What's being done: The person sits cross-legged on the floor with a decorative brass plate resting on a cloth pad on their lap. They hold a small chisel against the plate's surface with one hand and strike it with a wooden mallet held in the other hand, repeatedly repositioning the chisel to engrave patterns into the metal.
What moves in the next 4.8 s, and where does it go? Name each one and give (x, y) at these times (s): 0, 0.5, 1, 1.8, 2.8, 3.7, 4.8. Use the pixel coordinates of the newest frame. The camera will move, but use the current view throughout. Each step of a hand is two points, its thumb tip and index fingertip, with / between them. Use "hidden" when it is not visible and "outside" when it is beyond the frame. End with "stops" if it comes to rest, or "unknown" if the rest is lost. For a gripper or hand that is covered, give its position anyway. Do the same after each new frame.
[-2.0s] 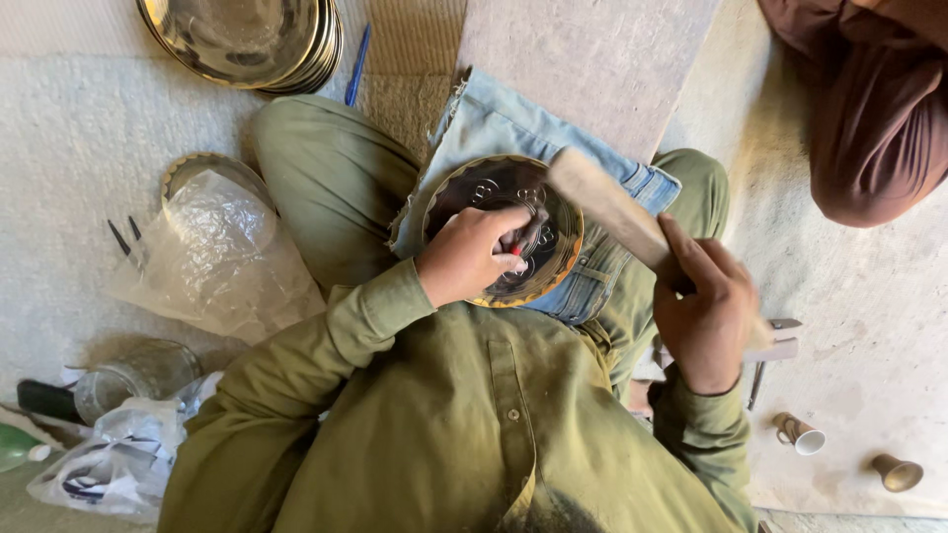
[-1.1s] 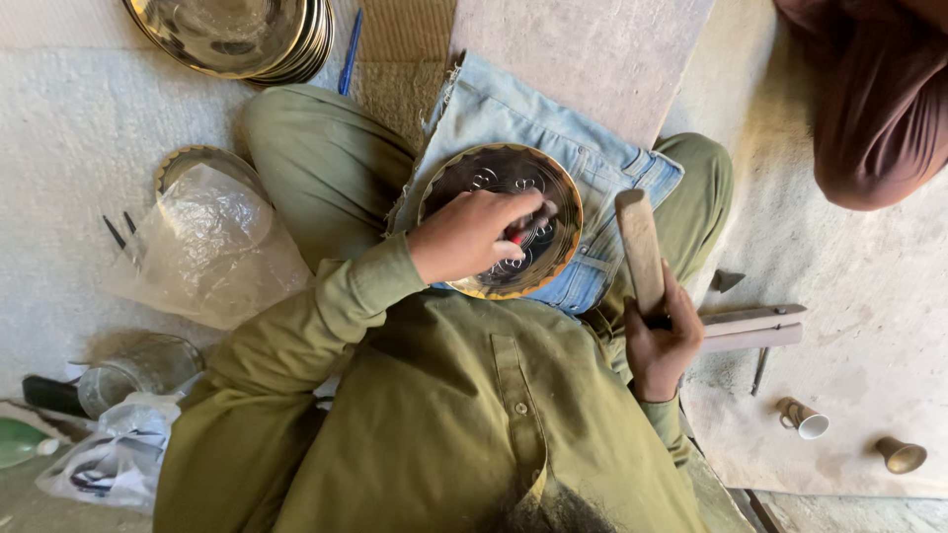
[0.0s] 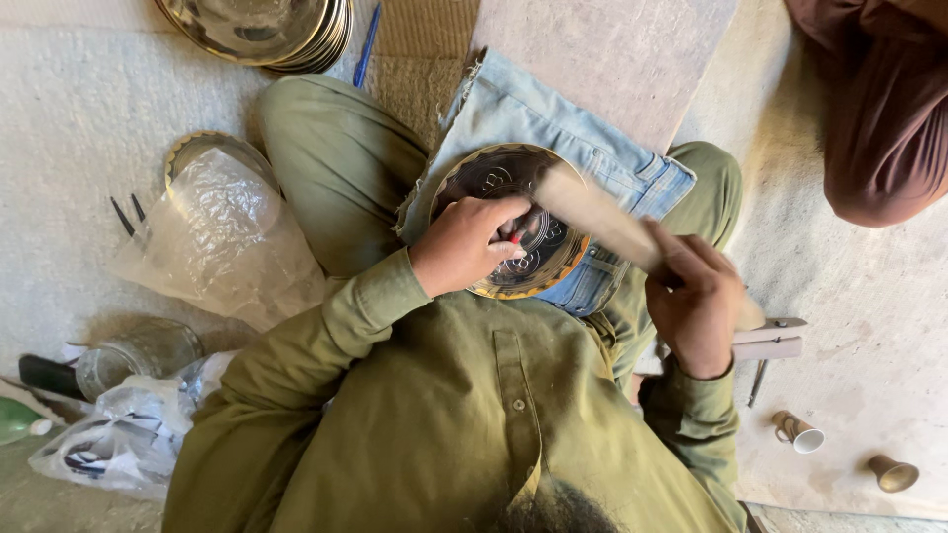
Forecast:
engraved brass plate: (511, 221) (511, 221) (511, 221) (511, 221) (548, 202) (521, 209) (519, 222)
small chisel with red band: (520, 228) (502, 224) (484, 224) (470, 233) (424, 223) (440, 176) (509, 218)
wooden mallet stick: (646, 246) (647, 211) (639, 210) (618, 203) (681, 195) (721, 237) (631, 203)
left hand: (524, 252)/(527, 212) (511, 250)/(499, 225) (502, 246)/(485, 225) (495, 253)/(472, 235) (446, 189)/(441, 186) (443, 191)/(449, 154) (527, 246)/(509, 218)
right hand: (663, 263)/(648, 220) (662, 213)/(633, 176) (630, 200)/(592, 176) (621, 206)/(574, 168) (634, 232)/(678, 218) (653, 259)/(667, 248) (640, 242)/(645, 175)

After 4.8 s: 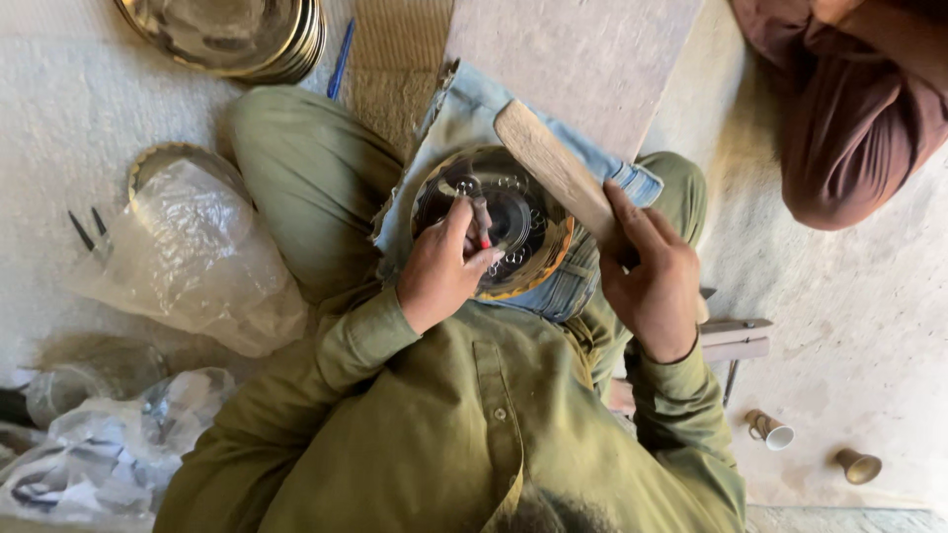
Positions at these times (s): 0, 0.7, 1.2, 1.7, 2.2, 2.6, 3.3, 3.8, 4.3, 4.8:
small chisel with red band: (481, 225) (503, 238) (535, 259) (528, 251) (527, 251) (515, 247) (470, 237) (446, 256) (406, 209) (489, 236)
wooden mallet stick: (597, 207) (648, 250) (637, 286) (637, 310) (623, 279) (621, 270) (598, 210) (603, 219) (574, 221) (581, 204)
left hand: (500, 252)/(481, 225) (509, 261)/(495, 239) (519, 284)/(540, 251) (512, 266)/(539, 233) (510, 275)/(534, 238) (505, 269)/(520, 231) (482, 266)/(469, 242) (472, 270)/(448, 256) (442, 226)/(415, 214) (502, 266)/(491, 240)
right hand: (608, 245)/(608, 181) (658, 257)/(627, 211) (629, 323)/(650, 280) (607, 329)/(645, 296) (622, 313)/(643, 272) (632, 297)/(638, 251) (605, 217)/(574, 185) (579, 208)/(527, 179) (556, 267)/(577, 226) (589, 256)/(604, 202)

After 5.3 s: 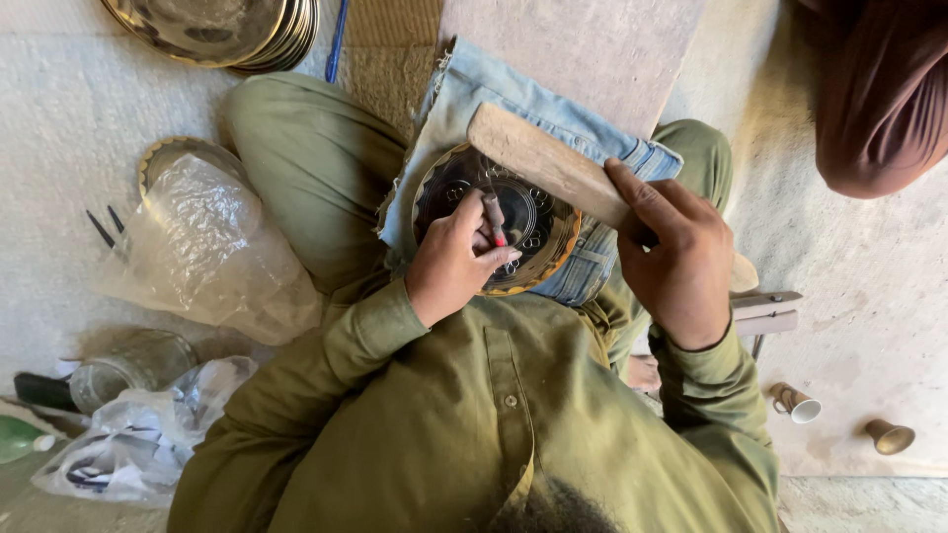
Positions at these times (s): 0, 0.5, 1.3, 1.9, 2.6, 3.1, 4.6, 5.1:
small chisel with red band: (495, 222) (506, 230) (550, 238) (561, 247) (530, 230) (508, 221) (546, 249) (544, 255)
wooden mallet stick: (607, 197) (658, 227) (661, 256) (714, 284) (663, 268) (621, 213) (628, 277) (624, 281)
left hand: (516, 254)/(494, 223) (521, 255)/(506, 228) (541, 263)/(560, 215) (540, 274)/(573, 230) (529, 257)/(534, 202) (518, 252)/(504, 211) (528, 275)/(561, 234) (525, 279)/(560, 243)
right hand: (632, 221)/(610, 165) (660, 232)/(625, 187) (679, 293)/(679, 251) (679, 289)/(709, 274) (644, 289)/(678, 257) (650, 249)/(643, 193) (624, 304)/(649, 267) (634, 308)/(654, 270)

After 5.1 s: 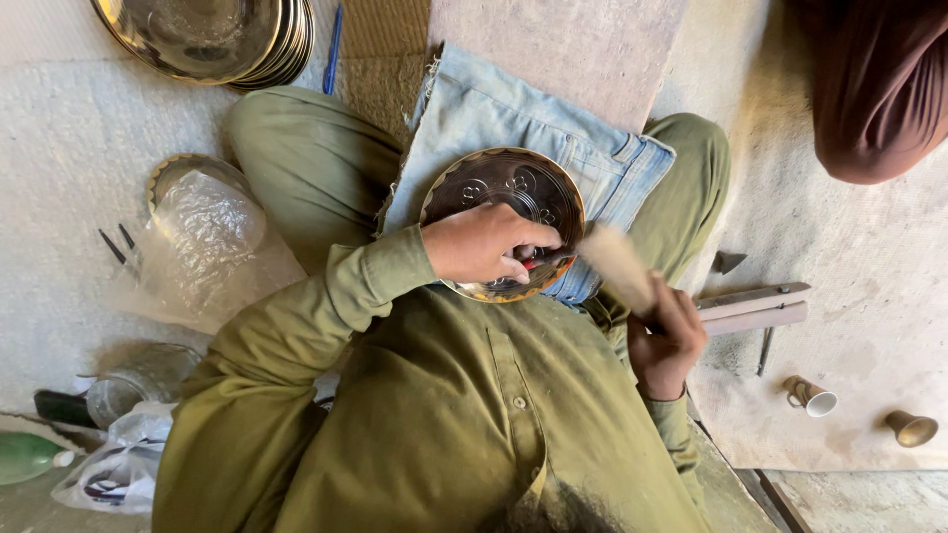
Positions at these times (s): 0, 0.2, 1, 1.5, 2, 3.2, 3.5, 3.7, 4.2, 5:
small chisel with red band: (545, 258) (543, 255) (496, 237) (458, 250) (424, 225) (541, 235) (543, 229) (543, 236) (552, 247) (511, 237)
wooden mallet stick: (630, 281) (632, 275) (623, 208) (593, 199) (579, 223) (630, 223) (646, 229) (636, 247) (654, 267) (650, 241)
left hand: (527, 282)/(560, 244) (525, 279)/(556, 240) (503, 263)/(489, 239) (486, 265)/(460, 247) (462, 234)/(434, 227) (541, 259)/(549, 202) (540, 260)/(544, 210) (540, 265)/(546, 216) (541, 266)/(554, 238) (519, 265)/(511, 214)
right hand: (641, 308)/(659, 268) (636, 305)/(652, 265) (646, 226)/(619, 177) (599, 213)/(553, 174) (592, 248)/(586, 192) (622, 267)/(649, 217) (637, 276)/(668, 222) (659, 278)/(663, 228) (667, 300)/(678, 249) (654, 280)/(677, 230)

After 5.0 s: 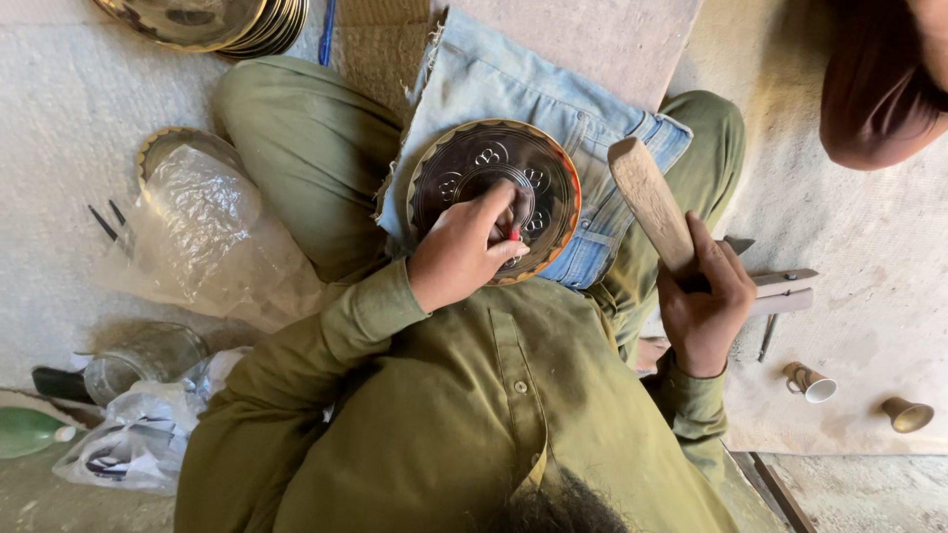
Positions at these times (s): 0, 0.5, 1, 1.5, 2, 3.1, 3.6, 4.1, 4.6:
small chisel with red band: (518, 218) (505, 216) (538, 230) (558, 247) (558, 253) (482, 221) (467, 225) (430, 149) (488, 195)
wooden mallet stick: (664, 224) (632, 203) (657, 249) (647, 269) (638, 274) (628, 186) (628, 201) (584, 184) (600, 149)
left hand: (527, 247)/(520, 194) (522, 245)/(502, 207) (534, 258)/(541, 215) (533, 277)/(567, 239) (533, 278)/(574, 242) (500, 246)/(482, 226) (495, 244)/(470, 228) (443, 175)/(438, 130) (503, 229)/(489, 193)
right hand: (665, 265)/(692, 213) (650, 229)/(626, 175) (678, 275)/(675, 223) (643, 300)/(669, 262) (640, 303)/(661, 263) (631, 189)/(591, 156) (625, 203)/(585, 164) (578, 245)/(594, 216) (588, 222)/(613, 159)

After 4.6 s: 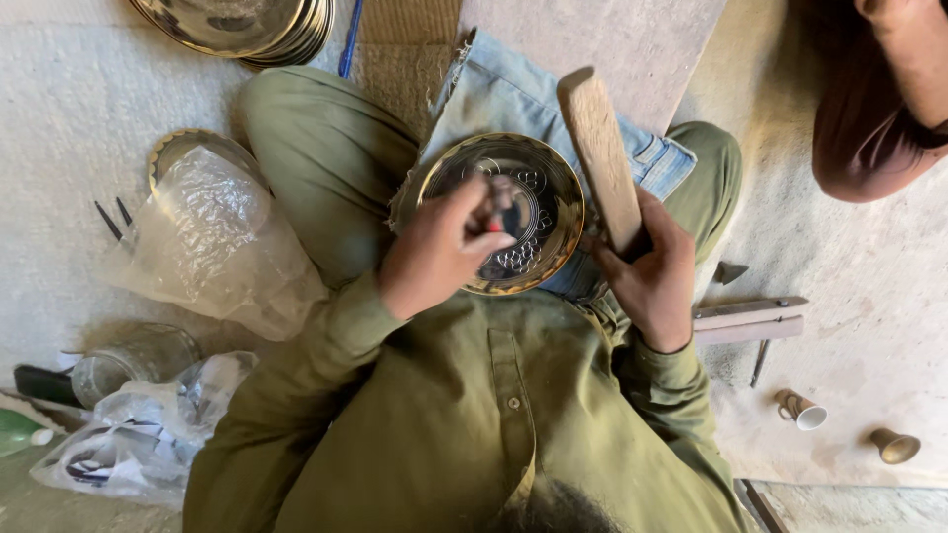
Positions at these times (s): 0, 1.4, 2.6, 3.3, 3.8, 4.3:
small chisel with red band: (498, 209) (548, 247) (566, 273) (527, 243) (485, 234) (477, 246)
wooden mallet stick: (607, 170) (660, 275) (635, 301) (641, 244) (622, 197) (633, 224)
left hand: (511, 242)/(499, 206) (541, 270)/(556, 226) (535, 297)/(573, 265) (529, 265)/(532, 221) (505, 259)/(485, 233) (503, 264)/(476, 247)
right hand: (593, 240)/(620, 180) (675, 297)/(676, 251) (635, 318)/(666, 284) (656, 274)/(660, 222) (634, 215)/(598, 173) (619, 220)/(582, 185)

